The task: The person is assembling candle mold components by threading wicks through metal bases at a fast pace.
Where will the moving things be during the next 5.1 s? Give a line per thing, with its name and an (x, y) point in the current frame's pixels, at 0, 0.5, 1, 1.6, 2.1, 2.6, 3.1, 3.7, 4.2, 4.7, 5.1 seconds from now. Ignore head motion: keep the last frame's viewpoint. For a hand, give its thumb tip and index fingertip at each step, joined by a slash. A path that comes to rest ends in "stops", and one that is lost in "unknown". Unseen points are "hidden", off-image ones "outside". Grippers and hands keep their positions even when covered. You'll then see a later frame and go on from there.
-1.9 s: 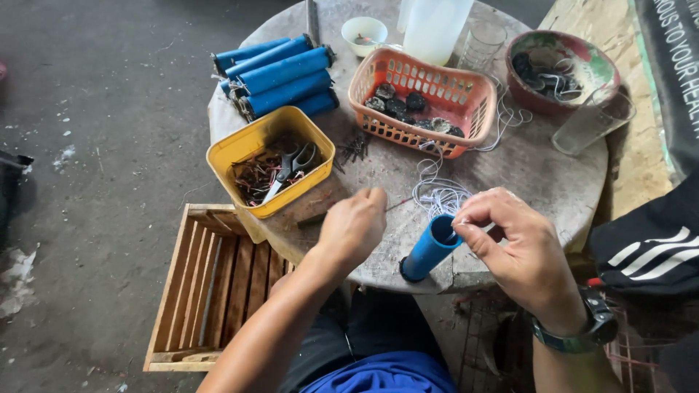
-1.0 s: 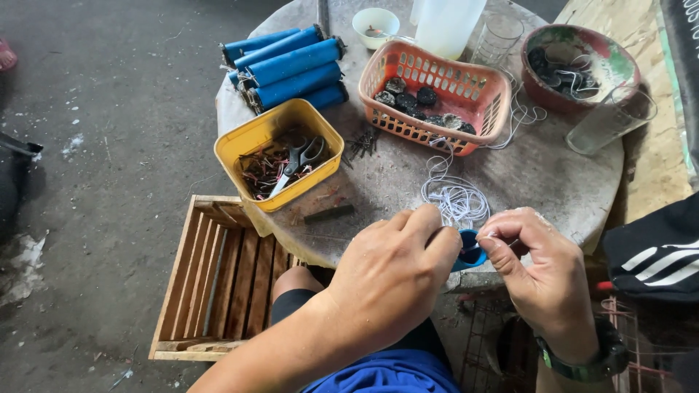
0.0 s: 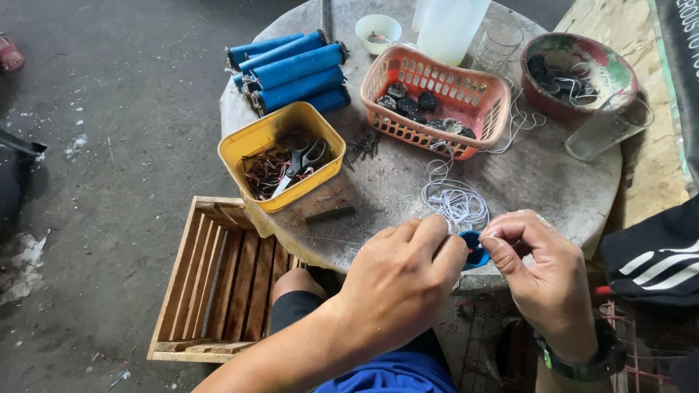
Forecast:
blue tube candle mold: (471, 250) (458, 263) (437, 248) (449, 233) (444, 248) (445, 260) (448, 262) (443, 267) (460, 248) (405, 251) (412, 247)
thin metal pin: (471, 251) hidden hidden (443, 238) (439, 245) (444, 255) (449, 266) (447, 276) hidden hidden hidden
left hand: (449, 253)/(442, 263) (455, 247)/(434, 248) (421, 247)/(419, 274) (422, 252)/(417, 268) (424, 259)/(406, 270) (437, 264)/(416, 280) (427, 278)/(405, 295) (431, 284)/(414, 300) (419, 302)/(409, 229) (420, 276)/(392, 237) (403, 267)/(395, 224)
right hand: (486, 238)/(488, 247) (468, 249)/(459, 247) (445, 239)/(444, 240) (446, 253)/(455, 210) (451, 264)/(446, 227) (451, 255)/(449, 253) (454, 293)/(454, 245) (448, 302)/(448, 255) (539, 234)/(516, 220) (459, 268)/(468, 238) (431, 262)/(426, 232)

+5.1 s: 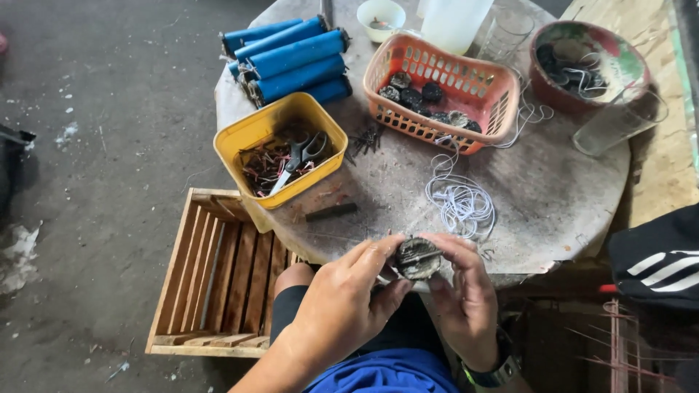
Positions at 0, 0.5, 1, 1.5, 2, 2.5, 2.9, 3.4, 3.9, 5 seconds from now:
blue tube candle mold: (417, 262) (430, 267) (425, 272) (427, 266) (433, 271) (416, 271) (426, 284) (409, 262) (404, 249) (258, 3)
left hand: (408, 283)/(399, 237) (406, 282)/(405, 241) (391, 266)/(388, 263) (398, 267)/(388, 263) (398, 265)/(392, 268) (378, 301)/(380, 249) (366, 307)/(366, 266) (377, 313)/(360, 243) (375, 272)/(379, 226) (235, 1)/outside
right hand: (437, 279)/(432, 246) (421, 292)/(422, 241) (417, 306)/(409, 246) (409, 289)/(422, 238) (425, 302)/(423, 245) (367, 302)/(383, 253) (366, 315)/(363, 258) (388, 286)/(384, 249) (438, 278)/(433, 227) (319, 175)/(309, 151)

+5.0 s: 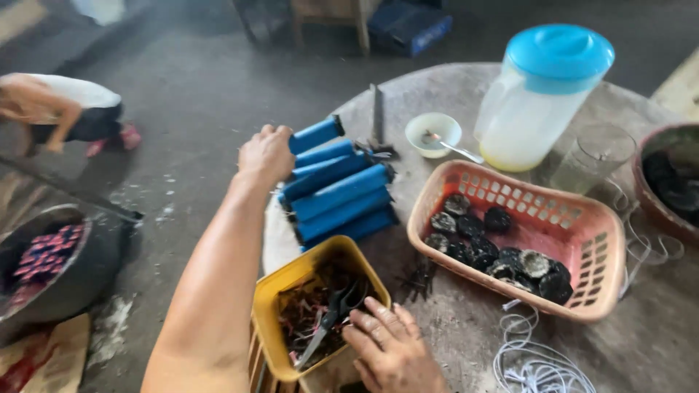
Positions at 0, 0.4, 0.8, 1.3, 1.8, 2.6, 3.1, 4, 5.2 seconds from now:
blue tube candle mold: (309, 136) (329, 150) (324, 153) (309, 161) stops
black-handled hook tool: outside outside outside outside (381, 388) outside (375, 388) outside outside
round dark metal base: hidden hidden hidden hidden hidden hidden (475, 347) outside outside
left hand: (282, 153)/(289, 135) (306, 155)/(313, 135) (305, 166)/(311, 140) outside outside outside outside outside outside
right hand: (355, 358)/(344, 329) (354, 347)/(343, 324) (355, 354)/(342, 327) outside/(410, 375) outside (494, 229)/(489, 215) (485, 374)/(469, 310) outside outside

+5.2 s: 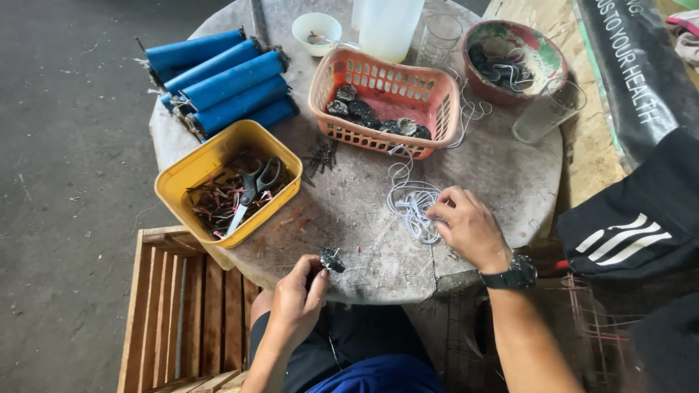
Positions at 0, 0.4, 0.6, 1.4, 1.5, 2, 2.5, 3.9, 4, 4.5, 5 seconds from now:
black-handled hook tool: (312, 273) (324, 273) (346, 264) (346, 302) (346, 304) (335, 297) (353, 292) (300, 231) stops
round dark metal base: (332, 261) (343, 261) (369, 250) (380, 291) (375, 296) (352, 282) (372, 277) (400, 260) (399, 261) (397, 260) (397, 255)
knotted white wick loop: (433, 219) (455, 175) (480, 187) (413, 242) (425, 231) (413, 250) (393, 290) hidden hidden hidden hidden
left hand: (325, 273)/(324, 269) (334, 273)/(336, 267) (358, 265)/(362, 260) (367, 295)/(369, 304) (363, 301)/(364, 312) (347, 289)/(350, 297) (365, 292)/(373, 279) (320, 192)/(317, 178) (324, 191)/(324, 178) (335, 181)/(330, 178) (350, 224)/(344, 219)
right hand: (435, 220)/(432, 216) (487, 176)/(484, 169) (497, 176)/(493, 168) (441, 202)/(435, 204) (453, 195)/(450, 193) (457, 213)/(459, 205) (381, 291)/(379, 272) (399, 268)/(393, 256) (399, 267)/(392, 255) (397, 265)/(393, 257) (398, 257)/(395, 249)

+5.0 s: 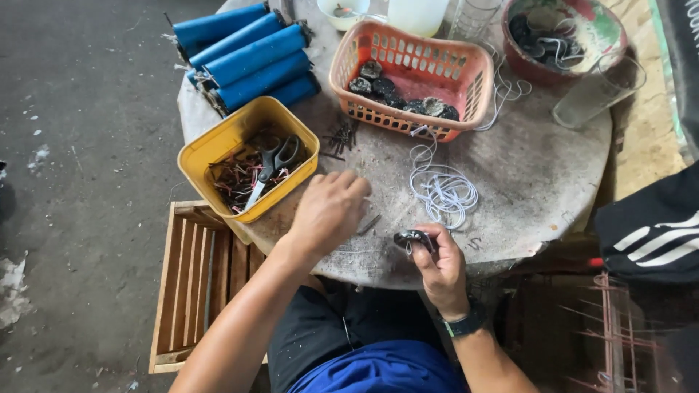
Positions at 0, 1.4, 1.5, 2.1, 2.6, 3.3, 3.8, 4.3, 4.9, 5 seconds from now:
round dark metal base: (414, 240) (407, 235) (408, 235) (407, 238) (402, 257) (354, 279) (352, 251) (351, 231) (347, 238) (347, 236)
knotted white wick loop: hidden (425, 245) (425, 244) (421, 244) (408, 254) (385, 270) (310, 290) (356, 215) stops
short dark metal pin: (369, 225) (389, 241) (390, 241) (394, 245) (403, 252) (354, 278) hidden hidden hidden hidden
left hand: (367, 206)/(361, 200) (397, 249)/(385, 240) (399, 247)/(386, 238) (403, 247)/(387, 232) (393, 256)/(393, 267) (340, 285)/(351, 287) (261, 251)/(278, 258) (344, 239)/(346, 240) (340, 242)/(341, 242) (339, 242)/(339, 240)
right hand: (414, 242)/(412, 233) (416, 244)/(417, 224) (419, 244)/(420, 227) (424, 240)/(423, 232) (435, 237)/(423, 223) (402, 261)/(387, 252) (544, 169)/(541, 155) (483, 201)/(482, 188) stops

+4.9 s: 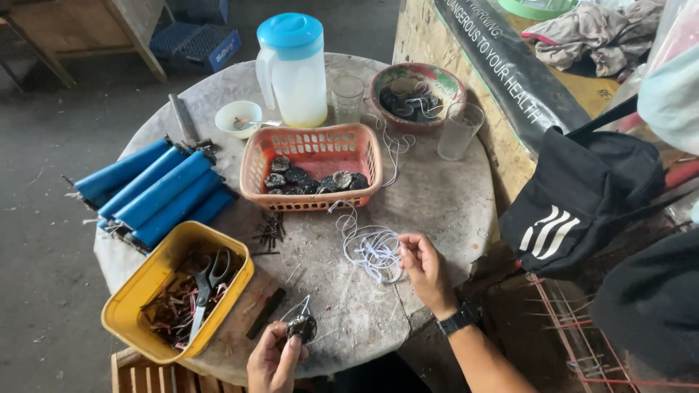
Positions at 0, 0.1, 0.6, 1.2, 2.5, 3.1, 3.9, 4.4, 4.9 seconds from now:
round dark metal base: (301, 329) (301, 327) (302, 328) (294, 322) (291, 314) (302, 315) (306, 319) (296, 315) (295, 312)
knotted white wick loop: (300, 308) (300, 307) (298, 309) (300, 303) (298, 292) stops
left hand: (295, 336)/(297, 335) (294, 335)/(294, 333) (295, 335)/(296, 334) (288, 330)/(290, 333) (290, 320)/(293, 326) (297, 322)/(295, 322) (302, 323)/(301, 331) (294, 322)/(295, 327) (292, 321)/(297, 322)

